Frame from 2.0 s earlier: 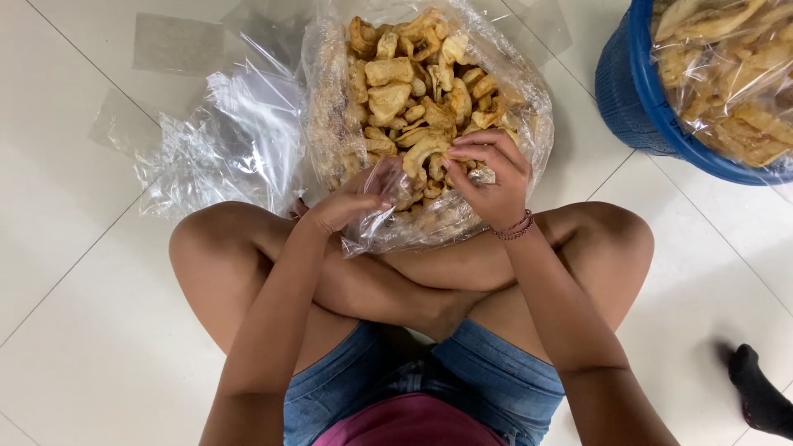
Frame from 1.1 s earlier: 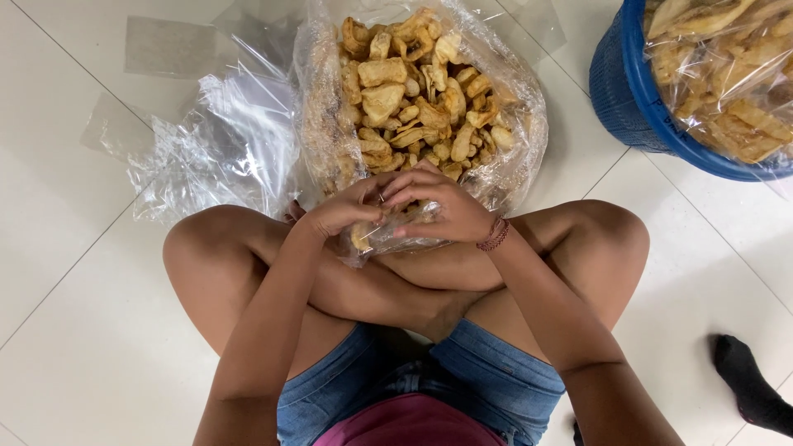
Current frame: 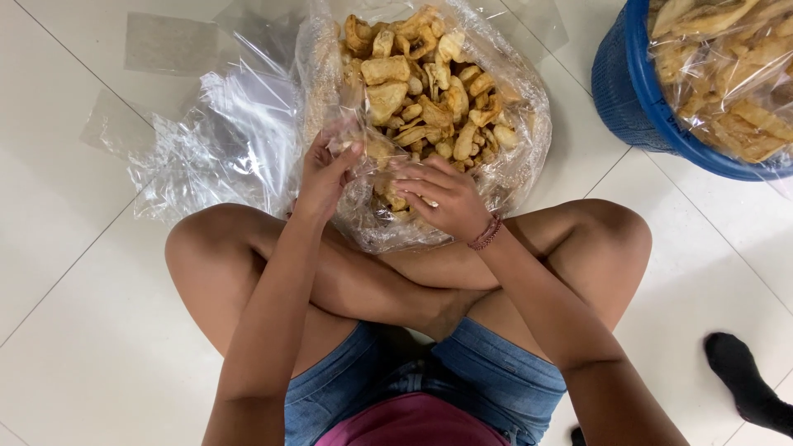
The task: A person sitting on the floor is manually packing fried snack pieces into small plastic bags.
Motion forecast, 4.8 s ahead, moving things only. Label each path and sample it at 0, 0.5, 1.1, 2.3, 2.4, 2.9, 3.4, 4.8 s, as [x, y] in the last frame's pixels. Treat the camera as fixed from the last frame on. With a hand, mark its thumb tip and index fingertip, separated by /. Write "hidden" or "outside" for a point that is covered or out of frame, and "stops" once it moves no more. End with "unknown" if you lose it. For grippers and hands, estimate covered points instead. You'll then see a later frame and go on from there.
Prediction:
small clear plastic bag: [369, 159] [374, 154] [378, 144] [383, 154] [376, 142] [365, 131] [362, 127] [389, 150]
curved fried snack piece: [375, 150] [375, 145] [369, 137] [387, 154] [370, 138] [359, 133] [368, 138] [385, 155]
small fried snack piece: hidden hidden hidden hidden hidden [439, 163] [442, 142] [419, 151]
left hand: [354, 148]/[348, 129] [363, 142]/[348, 126] [352, 138]/[339, 131] [388, 162]/[372, 133] [369, 149]/[354, 123] [339, 129]/[332, 120] [348, 132]/[339, 124] [384, 160]/[379, 143]
right hand: [399, 193]/[391, 188] [428, 176]/[428, 169] [440, 156]/[437, 168] [428, 183]/[410, 181] [438, 168]/[424, 165] [428, 173]/[432, 155] [450, 146]/[463, 135] [428, 161]/[443, 144]

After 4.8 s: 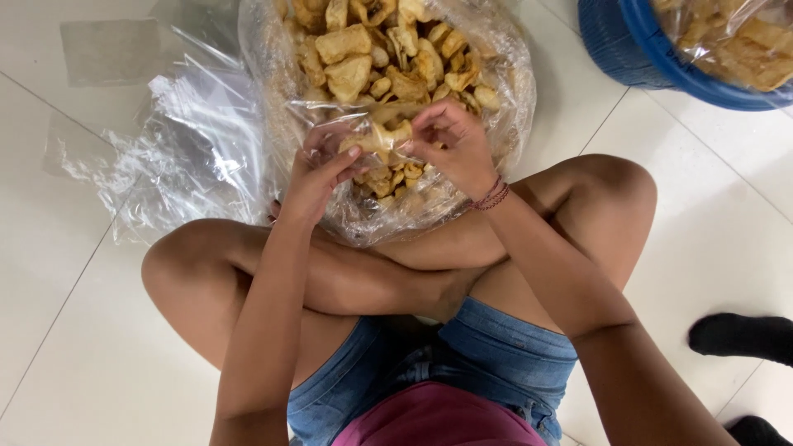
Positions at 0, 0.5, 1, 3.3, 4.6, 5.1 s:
small clear plastic bag: [359, 139] [370, 143] [360, 156] hidden hidden hidden
curved fried snack piece: [357, 144] [361, 148] [336, 149] hidden hidden hidden
small fried snack piece: [392, 136] [376, 140] [350, 147] hidden hidden hidden
small clear plastic bag: hidden hidden hidden hidden [191, 128] [370, 150]
left hand: [357, 151]/[349, 131] [368, 158]/[360, 132] [368, 156]/[359, 133] [317, 122]/[324, 115] [214, 139]/[200, 114] [325, 145]/[319, 138]
right hand: [403, 146]/[416, 124] [395, 144]/[394, 129] [392, 173]/[377, 153] unknown

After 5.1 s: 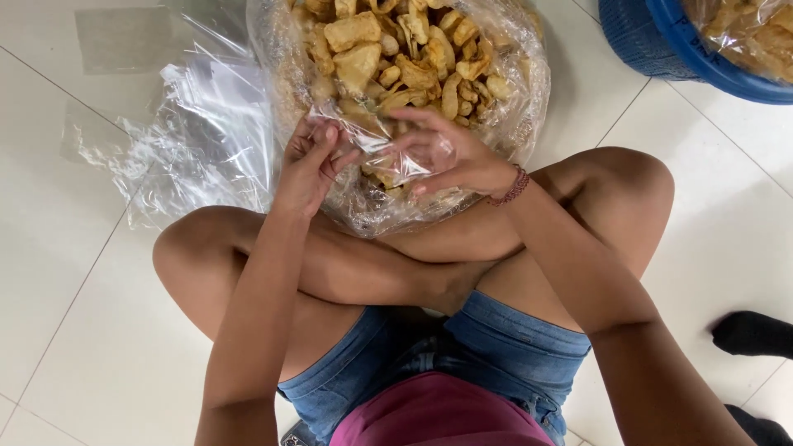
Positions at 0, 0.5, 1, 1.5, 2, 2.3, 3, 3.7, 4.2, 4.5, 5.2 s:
small clear plastic bag: [378, 139] [377, 132] [386, 108] [390, 102] [377, 135] [374, 131] [376, 131] [386, 129] [391, 124] [391, 131] [354, 120]
left hand: [333, 133]/[328, 126] [331, 130]/[320, 124] [318, 126]/[327, 112] [337, 136]/[335, 116] [383, 163]/[381, 153] [381, 160]/[388, 156] [382, 164]/[387, 157] [389, 168]/[387, 157] [389, 168]/[381, 153] [388, 165]/[377, 156] [389, 164]/[373, 167]
right hand: [412, 187]/[389, 111] [431, 159]/[415, 103] [448, 111]/[443, 91] [452, 99]/[457, 77] [390, 176]/[392, 160] [393, 175]/[394, 158] [391, 175]/[392, 158] [395, 164]/[398, 158] [398, 163]/[397, 152] [400, 158]/[399, 153] [404, 145]/[392, 139]

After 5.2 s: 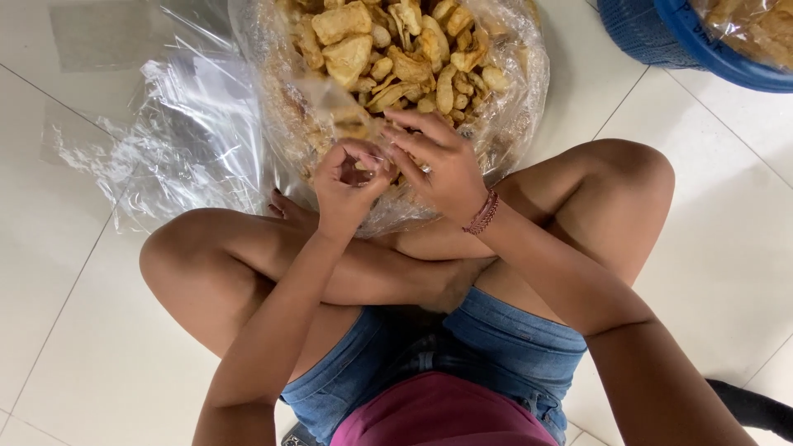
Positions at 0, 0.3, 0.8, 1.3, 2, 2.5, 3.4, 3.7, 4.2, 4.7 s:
small clear plastic bag: [344, 118] [362, 128] [400, 142] [386, 152] [328, 122] [312, 119] [347, 124] [340, 118] [341, 116] [332, 118]
flat oval fried snack piece: [409, 66] [409, 66] [409, 66] [409, 66] [409, 66] [402, 115] [328, 120] [311, 117] [308, 117] [299, 117]
long curved fried snack piece: [445, 87] [445, 87] [445, 87] [445, 87] [445, 87] [445, 87] [445, 87] [445, 87] [444, 87] [414, 139]
left hand: [382, 162]/[366, 166] [407, 162]/[387, 167] [416, 198]/[406, 197] [423, 188]/[364, 96] [295, 120]/[311, 91] [286, 120]/[305, 90] [342, 133]/[363, 110] [336, 129]/[343, 95] [331, 127]/[338, 93] [320, 126]/[325, 89]
right hand: [397, 143]/[384, 137] [414, 136]/[396, 135] [419, 135]/[415, 122] [389, 152]/[376, 155] [416, 96]/[419, 59] [426, 136]/[423, 124] [385, 146]/[381, 141] [447, 100]/[455, 85] [437, 106]/[456, 101] [445, 142]/[428, 119]

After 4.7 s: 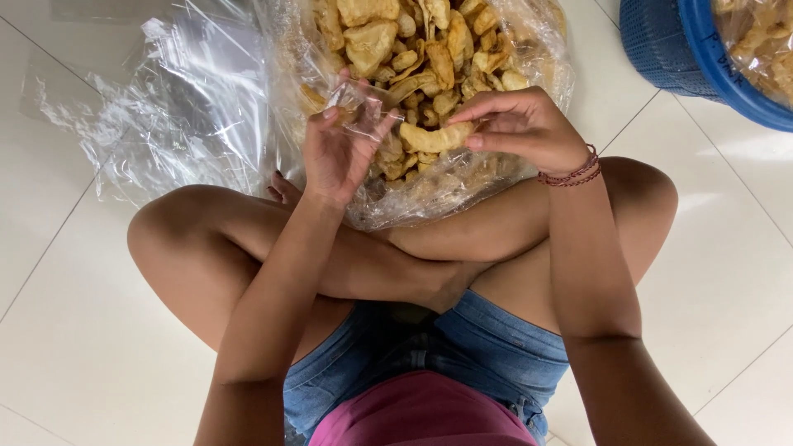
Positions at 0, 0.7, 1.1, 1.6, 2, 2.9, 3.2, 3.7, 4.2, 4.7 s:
small clear plastic bag: [351, 105] [357, 102] [363, 98] [372, 100] [387, 103] [372, 109] [372, 106] [366, 102] [364, 108] [370, 110]
flat oval fried snack piece: [317, 100] [333, 109] [335, 108] [349, 106] [364, 112] [345, 116] [343, 118] [335, 119] [328, 115] [319, 114]
long curved fried snack piece: [436, 138] [400, 133] [404, 118] [404, 107] [410, 99] [390, 109] [372, 108] [374, 105] [365, 102] [357, 106]
left hand: [339, 112]/[346, 73] [375, 124]/[371, 80] [349, 112]/[385, 79] [362, 110]/[358, 100] [381, 117]/[373, 92] [367, 112]/[353, 83] [377, 119]/[357, 80] [371, 113]/[362, 95] [371, 110]/[366, 92] [359, 109]/[354, 92]
right hand: [468, 144]/[453, 118] [410, 148]/[415, 122] [426, 123]/[429, 101] [428, 118]/[431, 96] [434, 116]/[440, 100] [453, 115]/[425, 102] [450, 123]/[411, 109] [443, 121]/[415, 118] [444, 128]/[411, 128] [443, 122]/[446, 91]

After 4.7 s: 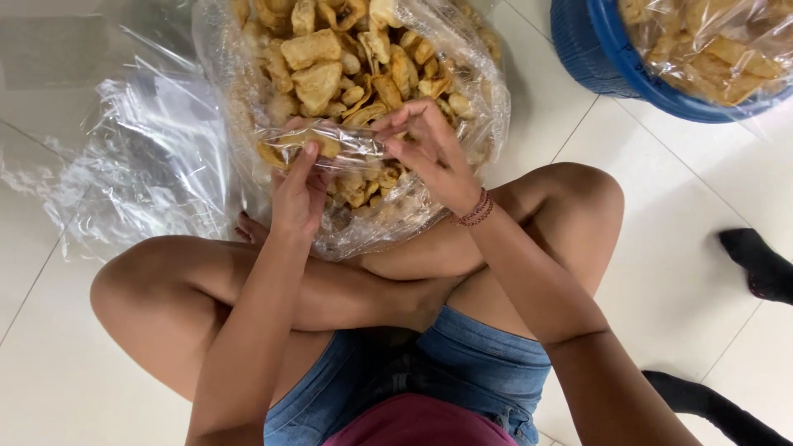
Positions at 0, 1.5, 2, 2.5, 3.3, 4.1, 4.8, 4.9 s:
small clear plastic bag: hidden hidden hidden hidden [153, 131] [354, 149] [353, 116] [344, 129]
left hand: [312, 145]/[306, 130] [308, 144]/[329, 120] [307, 141]/[328, 119] [290, 135]/[305, 116] [141, 133]/[141, 157] [316, 146]/[320, 130] [307, 144]/[299, 136] [354, 157]/[352, 150]

